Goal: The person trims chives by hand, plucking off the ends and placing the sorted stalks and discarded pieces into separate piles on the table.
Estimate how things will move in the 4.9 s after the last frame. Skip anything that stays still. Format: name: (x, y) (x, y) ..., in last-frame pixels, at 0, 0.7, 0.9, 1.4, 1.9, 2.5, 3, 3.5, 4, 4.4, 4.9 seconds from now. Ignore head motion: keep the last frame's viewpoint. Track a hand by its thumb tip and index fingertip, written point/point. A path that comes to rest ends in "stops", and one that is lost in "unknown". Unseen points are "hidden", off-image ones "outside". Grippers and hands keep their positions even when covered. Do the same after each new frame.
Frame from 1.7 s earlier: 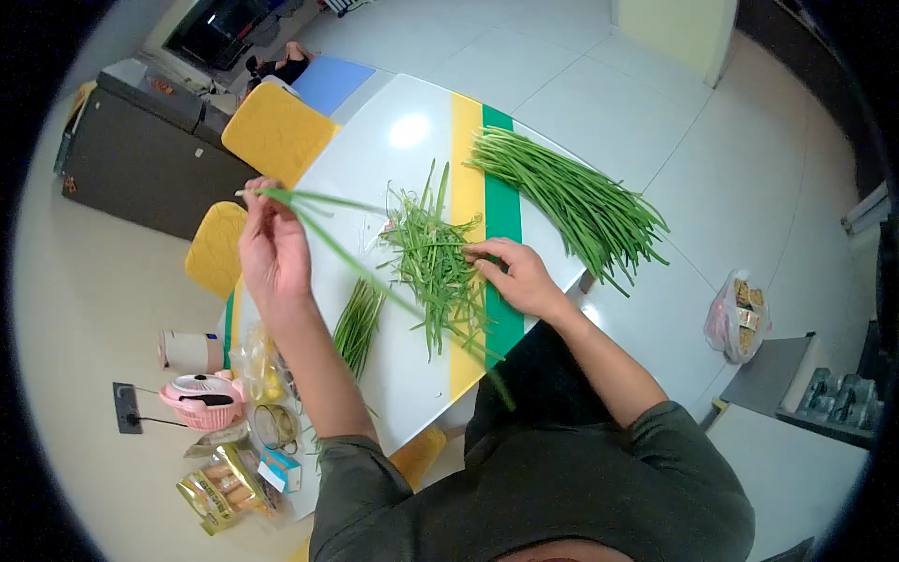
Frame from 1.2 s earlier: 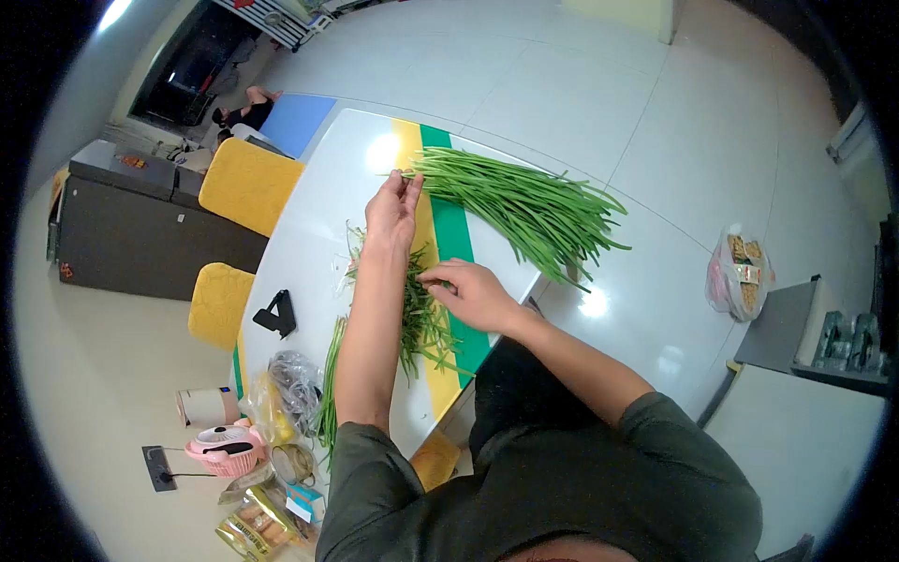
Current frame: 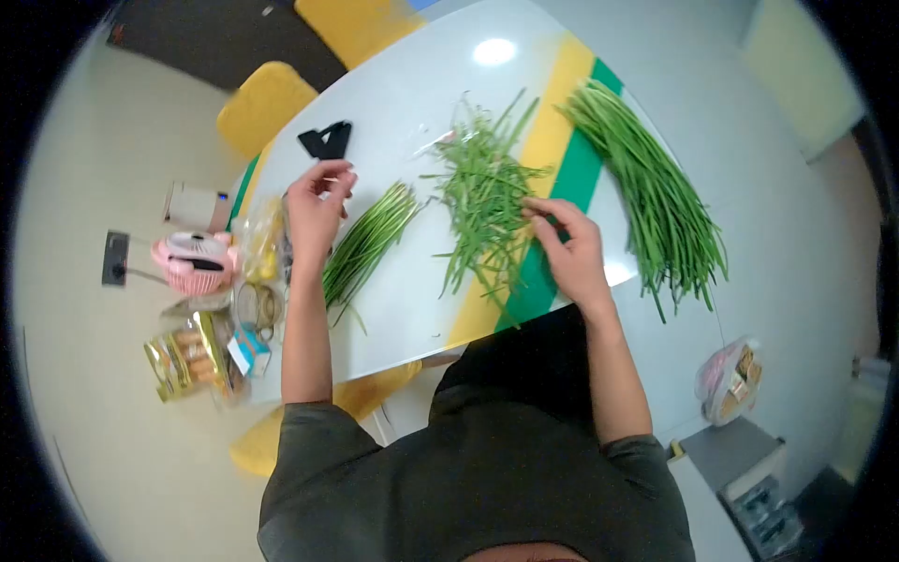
green chive stalk: hidden hidden hidden (327, 238) (348, 266) (359, 260) (349, 266) (356, 272) (376, 263) (394, 262) (395, 266)
green chive stalk: hidden hidden hidden hidden hidden hidden (344, 276) (350, 283) (370, 278) (382, 278) (388, 280)
left hand: (355, 179)/(354, 172) (379, 233)/(373, 226) (375, 231)/(369, 226) (342, 225)/(340, 226) (360, 250)/(357, 251) (370, 256)/(365, 253) (361, 259)/(354, 253) (373, 265)/(362, 259) (391, 260)/(379, 266) (405, 258)/(394, 253) (408, 258)/(405, 253)
right hand: (538, 219)/(530, 203) (527, 220)/(523, 200) (509, 224)/(501, 205) (478, 230)/(469, 216) (399, 227)/(390, 222) (397, 201)/(392, 195) (426, 211)/(424, 196) (389, 249)/(387, 241) (427, 244)/(419, 234) (437, 242)/(436, 242) (497, 187)/(492, 196)

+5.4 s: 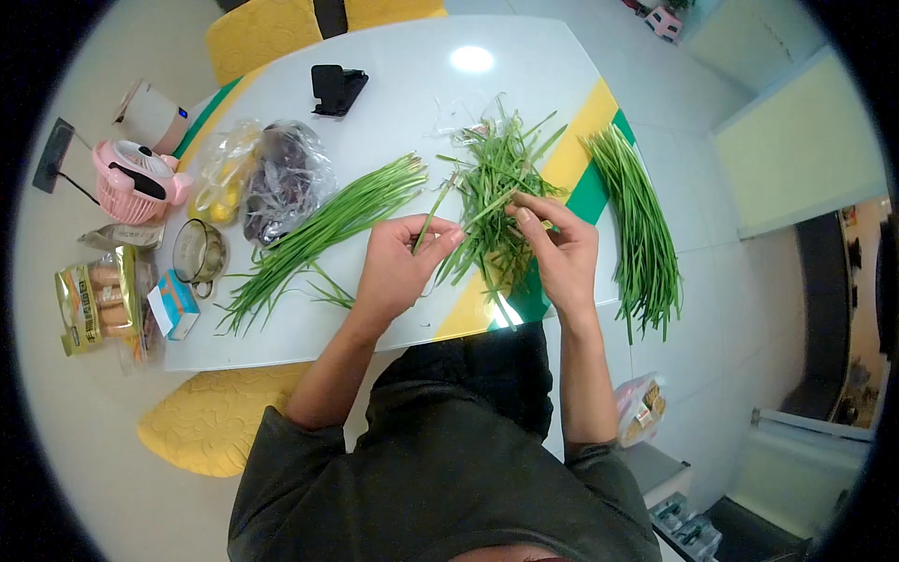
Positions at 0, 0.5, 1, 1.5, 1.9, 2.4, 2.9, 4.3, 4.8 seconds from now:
green chive stalk: (438, 246) (454, 253) (453, 265) (466, 245) (471, 250) (477, 253) (477, 276) (498, 270) (510, 270)
green chive stalk: (416, 249) (435, 252) (351, 245) hidden hidden hidden hidden hidden hidden
left hand: (457, 238)/(457, 236) (478, 245)/(470, 238) (412, 215)/(398, 188) (499, 239)/(493, 224) (500, 240)/(500, 232) (503, 245)/(509, 248) (510, 244)/(515, 261) (511, 234)/(507, 225) (514, 229)/(505, 221)
right hand: (520, 214)/(517, 194) (520, 214)/(513, 207) (532, 213)/(523, 209) (528, 208)/(517, 209) (529, 215)/(520, 214) (535, 221)/(526, 221) (535, 221)/(530, 222) (528, 231)/(525, 236) (527, 231)/(530, 231)

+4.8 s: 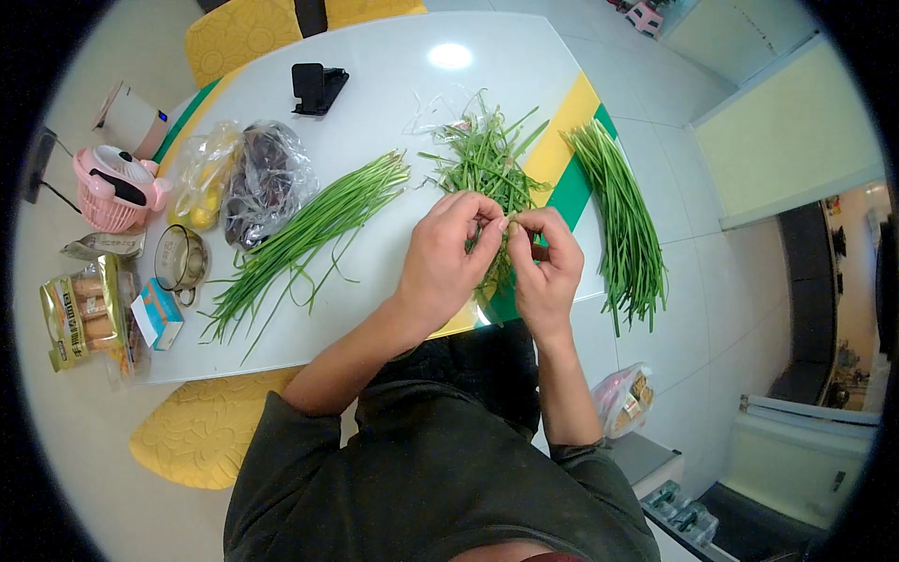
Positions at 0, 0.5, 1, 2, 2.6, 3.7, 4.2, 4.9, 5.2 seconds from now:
green chive stalk: (497, 267) (498, 275) (495, 275) (488, 239) (502, 237) (481, 201) (524, 178) (498, 137) (498, 138)
left hand: (501, 226)/(491, 217) (496, 223)/(485, 218) (503, 224)/(500, 214) (456, 166)/(470, 166) (495, 219)/(498, 198) (447, 143)/(450, 132) (500, 97)/(505, 87) (478, 76)/(487, 62) (474, 68)/(481, 56)
right hand: (513, 227)/(516, 227) (511, 233)/(510, 230) (511, 229)/(509, 223) (527, 220)/(524, 193) (503, 240)/(494, 238) (511, 231)/(503, 219) (539, 219)/(519, 218) (521, 208)/(515, 202) (522, 214)/(513, 212)

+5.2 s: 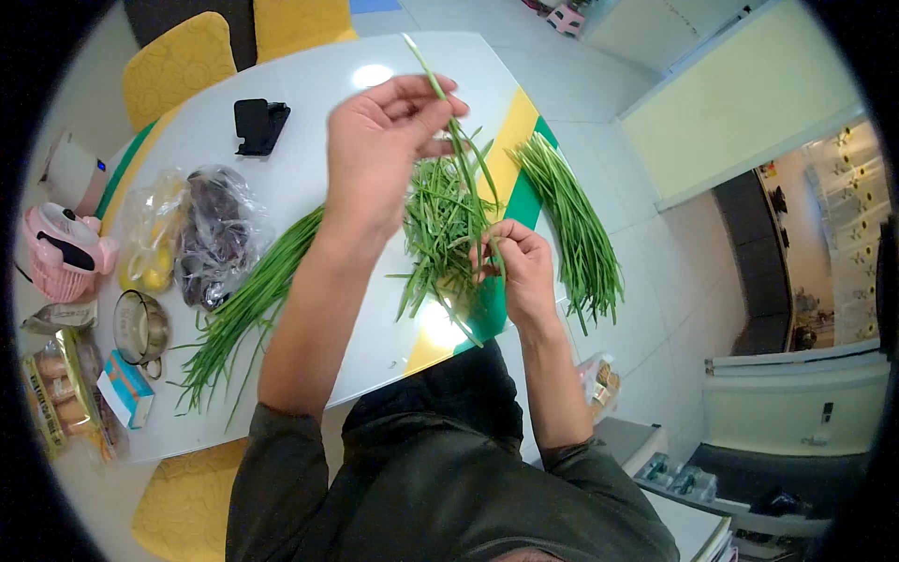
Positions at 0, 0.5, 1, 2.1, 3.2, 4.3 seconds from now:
green chive stalk: (469, 171) (446, 158) (421, 157) (408, 163) (572, 160) hidden
left hand: (451, 105)/(456, 91) (394, 79)/(395, 69) (357, 65)/(354, 54) (322, 60)/(322, 46) (557, 82)/(550, 71) (562, 170)/(555, 159)
right hand: (491, 240)/(482, 240) (492, 257)/(474, 258) (484, 266)/(476, 269) (475, 272)/(469, 276) (503, 254)/(497, 237) (519, 255)/(518, 246)

